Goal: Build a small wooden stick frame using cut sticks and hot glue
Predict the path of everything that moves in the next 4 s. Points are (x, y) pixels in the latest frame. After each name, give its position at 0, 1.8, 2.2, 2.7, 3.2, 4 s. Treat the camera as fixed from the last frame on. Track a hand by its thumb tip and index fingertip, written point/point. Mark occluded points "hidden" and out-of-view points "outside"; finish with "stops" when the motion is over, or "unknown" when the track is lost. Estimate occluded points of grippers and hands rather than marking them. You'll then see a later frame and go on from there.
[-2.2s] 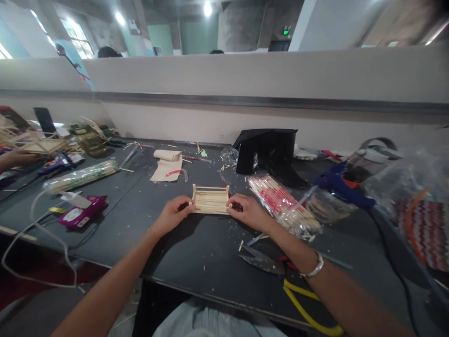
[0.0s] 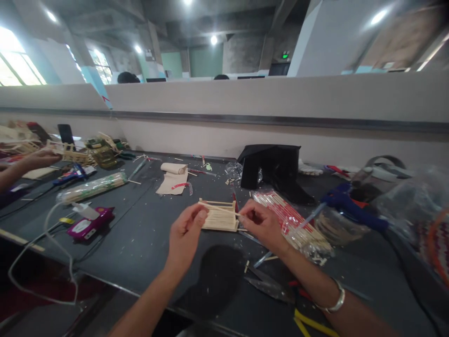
scissors with red and yellow handles: (289, 296) (295, 263) (265, 265) stops
thin wooden stick: (222, 213) (226, 233) (230, 244) (234, 250) stops
left hand: (202, 212)/(205, 206) (236, 236)/(242, 236) (236, 250)/(246, 250) (243, 258)/(250, 255) (240, 258)/(246, 258) (241, 255)/(249, 263)
right hand: (240, 216)/(241, 219) (305, 314)/(282, 259) (255, 308)/(258, 254) (259, 293)/(259, 257) (261, 298)/(258, 256) (260, 287)/(256, 254)

